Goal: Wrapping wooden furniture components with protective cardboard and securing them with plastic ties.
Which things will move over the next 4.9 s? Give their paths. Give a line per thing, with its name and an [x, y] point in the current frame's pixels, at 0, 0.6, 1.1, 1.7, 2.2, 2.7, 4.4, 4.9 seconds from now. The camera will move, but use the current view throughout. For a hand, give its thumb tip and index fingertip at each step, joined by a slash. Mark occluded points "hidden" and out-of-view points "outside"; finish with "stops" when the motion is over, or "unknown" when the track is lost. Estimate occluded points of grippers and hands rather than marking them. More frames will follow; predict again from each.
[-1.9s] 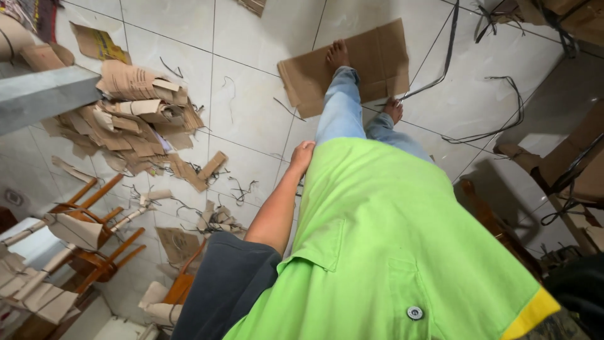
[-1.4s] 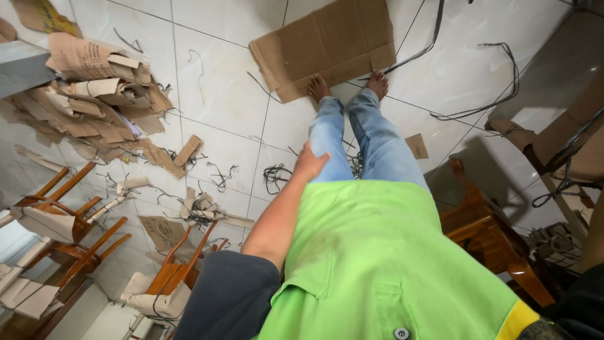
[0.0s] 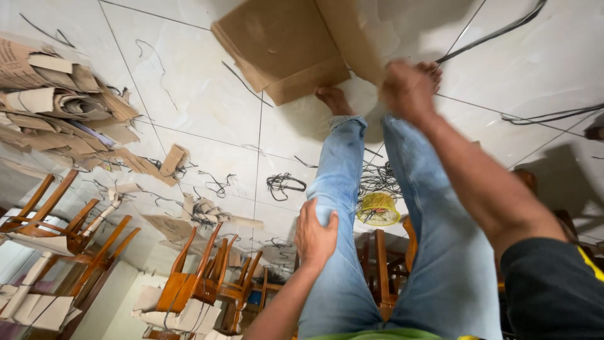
left hand: [335, 213]/[315, 198] [248, 236]/[256, 226] unknown
right hand: [397, 86]/[394, 71] outside unknown

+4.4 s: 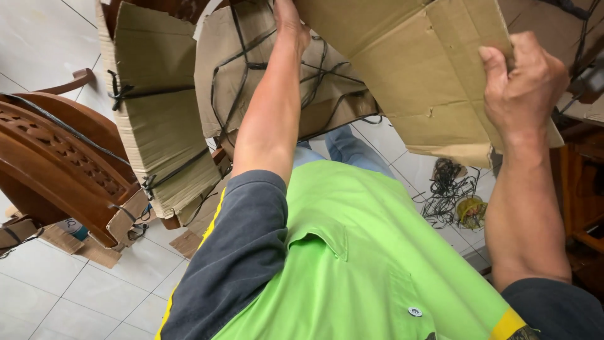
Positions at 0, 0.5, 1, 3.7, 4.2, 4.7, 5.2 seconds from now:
brown creased cardboard sheet: [415, 61] [424, 60] [430, 72] [414, 74] [412, 77] [406, 82] [398, 78]
right hand: [485, 39]/[504, 62] [466, 15]/[480, 44] [448, 21]/[463, 44] [422, 91]/[455, 57] [418, 80]/[451, 64] [414, 66]/[444, 53] [408, 69]/[440, 57]

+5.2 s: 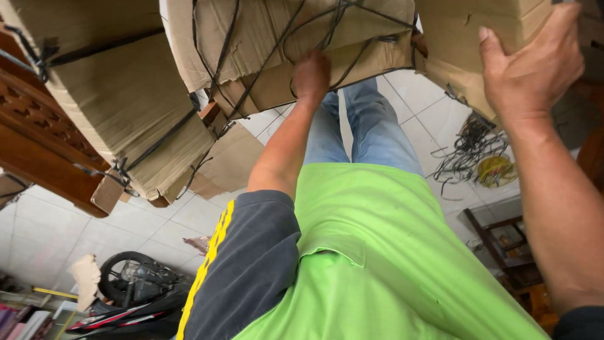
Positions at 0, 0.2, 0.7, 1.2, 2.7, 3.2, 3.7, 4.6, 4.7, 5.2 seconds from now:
brown creased cardboard sheet: [462, 42] [456, 43] [458, 50] [466, 19] outside outside outside outside outside outside
black plastic tie string: [349, 61] [363, 32] [376, 30] [423, 181] outside outside outside outside outside outside
left hand: [320, 61]/[321, 61] [360, 64]/[348, 51] [361, 61]/[360, 61] [405, 51]/[409, 44] [574, 8]/outside outside outside [536, 0]/outside outside outside
right hand: [482, 28]/[547, 17] [480, 27]/[548, 6] [479, 28]/[544, 14] [482, 29]/[542, 26] [505, 24]/[534, 7] [522, 39]/[544, 1] [600, 17]/outside outside outside outside

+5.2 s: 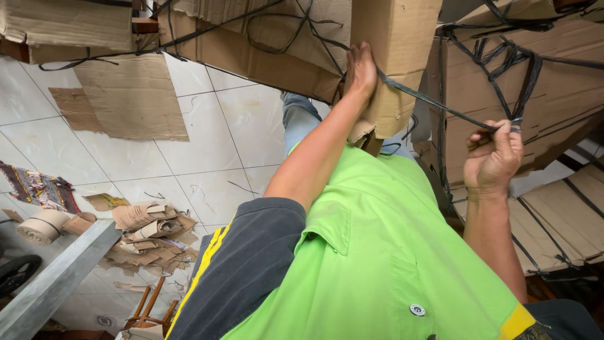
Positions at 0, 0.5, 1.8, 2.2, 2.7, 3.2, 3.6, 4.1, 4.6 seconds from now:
brown creased cardboard sheet: [396, 47] [389, 52] [350, 42] [360, 45] [391, 33] [398, 33] [397, 54] [395, 43] [391, 36]
black plastic tie string: [420, 96] [403, 109] [375, 107] [382, 106] [391, 85] [401, 83] [401, 84] [416, 65] [420, 58]
left hand: [361, 43]/[355, 43] [350, 28]/[356, 32] [374, 26]/[379, 42] [372, 26]/[378, 43] [371, 31]/[381, 47] [398, 92]/[370, 43] [400, 87]/[377, 51] [406, 73]/[400, 71] [408, 69]/[413, 55]
right hand: [504, 123]/[497, 128] [478, 147]/[471, 151] [415, 85]/[415, 78] [407, 46]/[400, 39] [434, 45]/[426, 48] [435, 60]/[424, 64] [443, 67]/[432, 71] [445, 66]/[436, 67] [421, 75]/[420, 74]

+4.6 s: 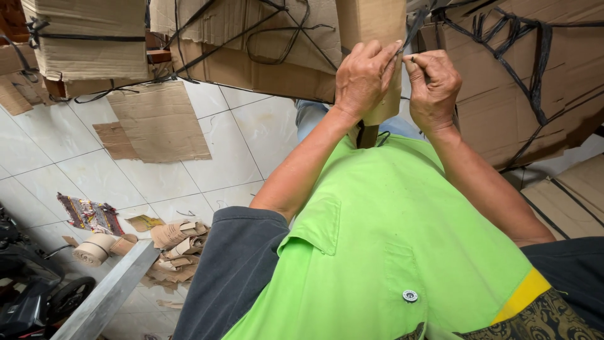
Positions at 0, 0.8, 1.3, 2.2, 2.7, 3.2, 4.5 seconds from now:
black plastic tie string: [406, 43] [409, 57] [395, 55] [395, 53] [402, 61] [389, 59] [393, 63]
left hand: [396, 56]/[399, 42] [393, 59]/[393, 67] [393, 65]/[391, 61] [393, 59]/[387, 66] [395, 63]/[383, 79] [390, 59]/[379, 80] [387, 50]/[378, 72]
right hand: [408, 59]/[407, 58] [412, 60]/[411, 63] [400, 59]/[400, 58] [405, 51]/[401, 49] [394, 74]/[403, 50] [395, 61]/[391, 51] [394, 69]/[388, 59]

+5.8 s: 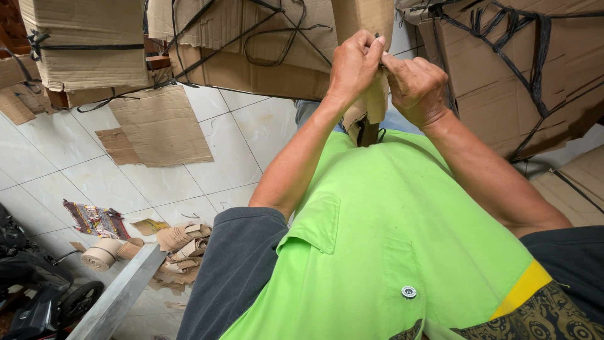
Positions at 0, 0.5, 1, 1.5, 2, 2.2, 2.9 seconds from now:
black plastic tie string: [382, 57] [385, 66] [379, 69] [378, 69] [362, 67] [388, 59] [385, 61]
left hand: [382, 39]/[374, 57] [383, 44]/[378, 37] [387, 76]/[376, 70] [374, 81]/[370, 88] [416, 72]/[412, 79] [398, 70]/[395, 78] [396, 47]/[396, 53]
right hand: [389, 62]/[384, 55] [387, 71]/[383, 72] [384, 65]/[382, 76] [384, 61]/[391, 69] [392, 72]/[392, 65] [389, 62]/[393, 65] [384, 52]/[389, 67]

